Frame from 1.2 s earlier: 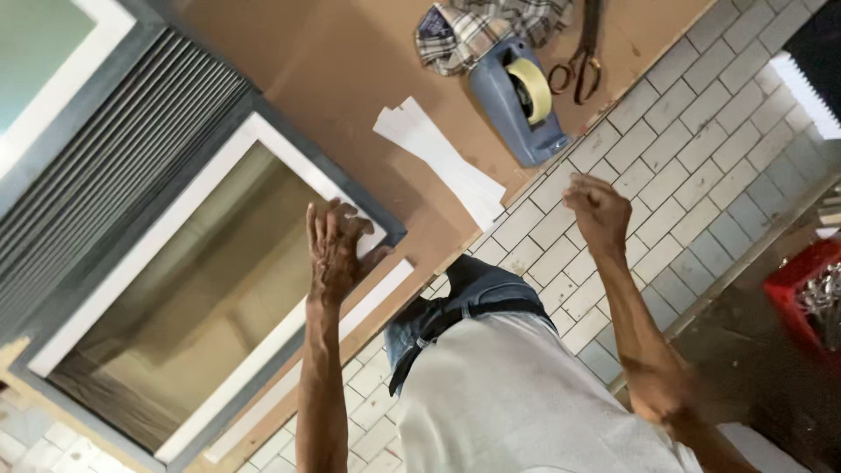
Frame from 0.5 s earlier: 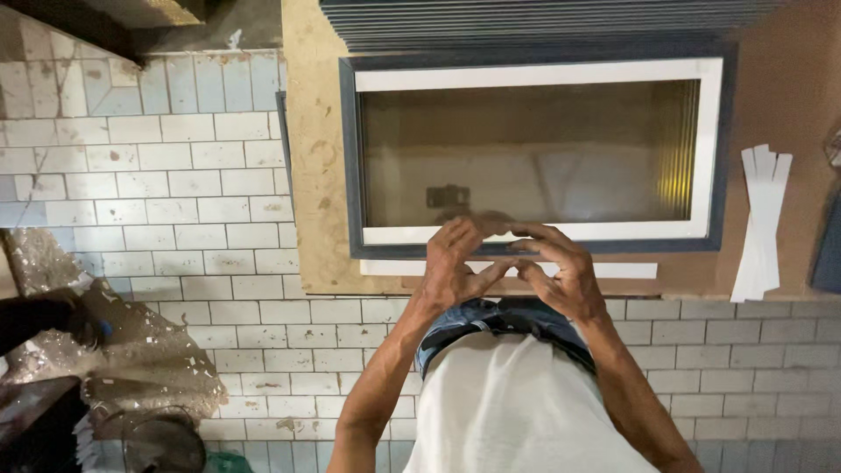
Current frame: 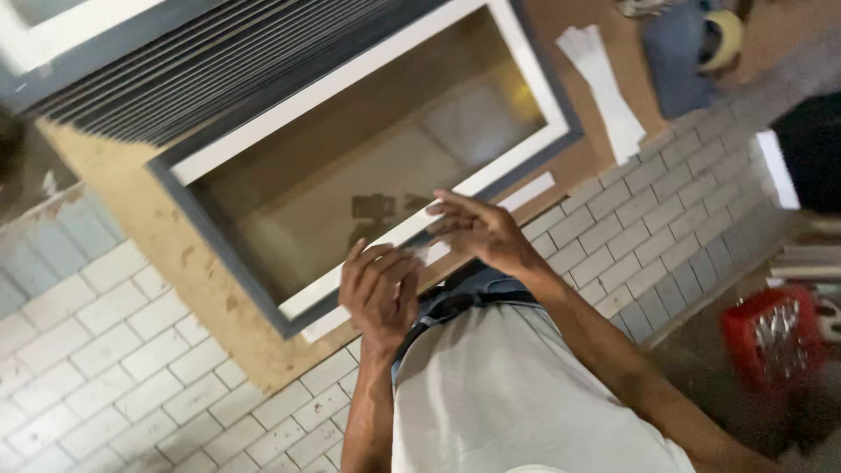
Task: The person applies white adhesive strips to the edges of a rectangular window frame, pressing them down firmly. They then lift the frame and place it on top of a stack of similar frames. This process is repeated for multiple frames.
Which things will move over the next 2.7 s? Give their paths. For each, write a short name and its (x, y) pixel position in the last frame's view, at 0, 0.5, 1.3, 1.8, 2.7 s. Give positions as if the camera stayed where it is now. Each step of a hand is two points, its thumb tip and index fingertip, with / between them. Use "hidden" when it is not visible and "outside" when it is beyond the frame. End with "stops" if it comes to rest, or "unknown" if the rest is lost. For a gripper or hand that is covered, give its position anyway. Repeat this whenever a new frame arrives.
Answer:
short white strip: hidden (601, 101) (591, 94) (410, 109) (261, 221)
small piece of clear tape: (417, 252) (412, 209) (338, 205) (286, 202) hidden
left hand: (412, 263)/(412, 262) (411, 223)/(406, 213) (479, 211)/(472, 194) (351, 226)/(292, 213) (245, 186)/(158, 166)
right hand: (455, 239)/(441, 197) (610, 121)/(628, 104) (602, 129)/(612, 128) (465, 168)/(453, 144) (297, 239)/(275, 206)

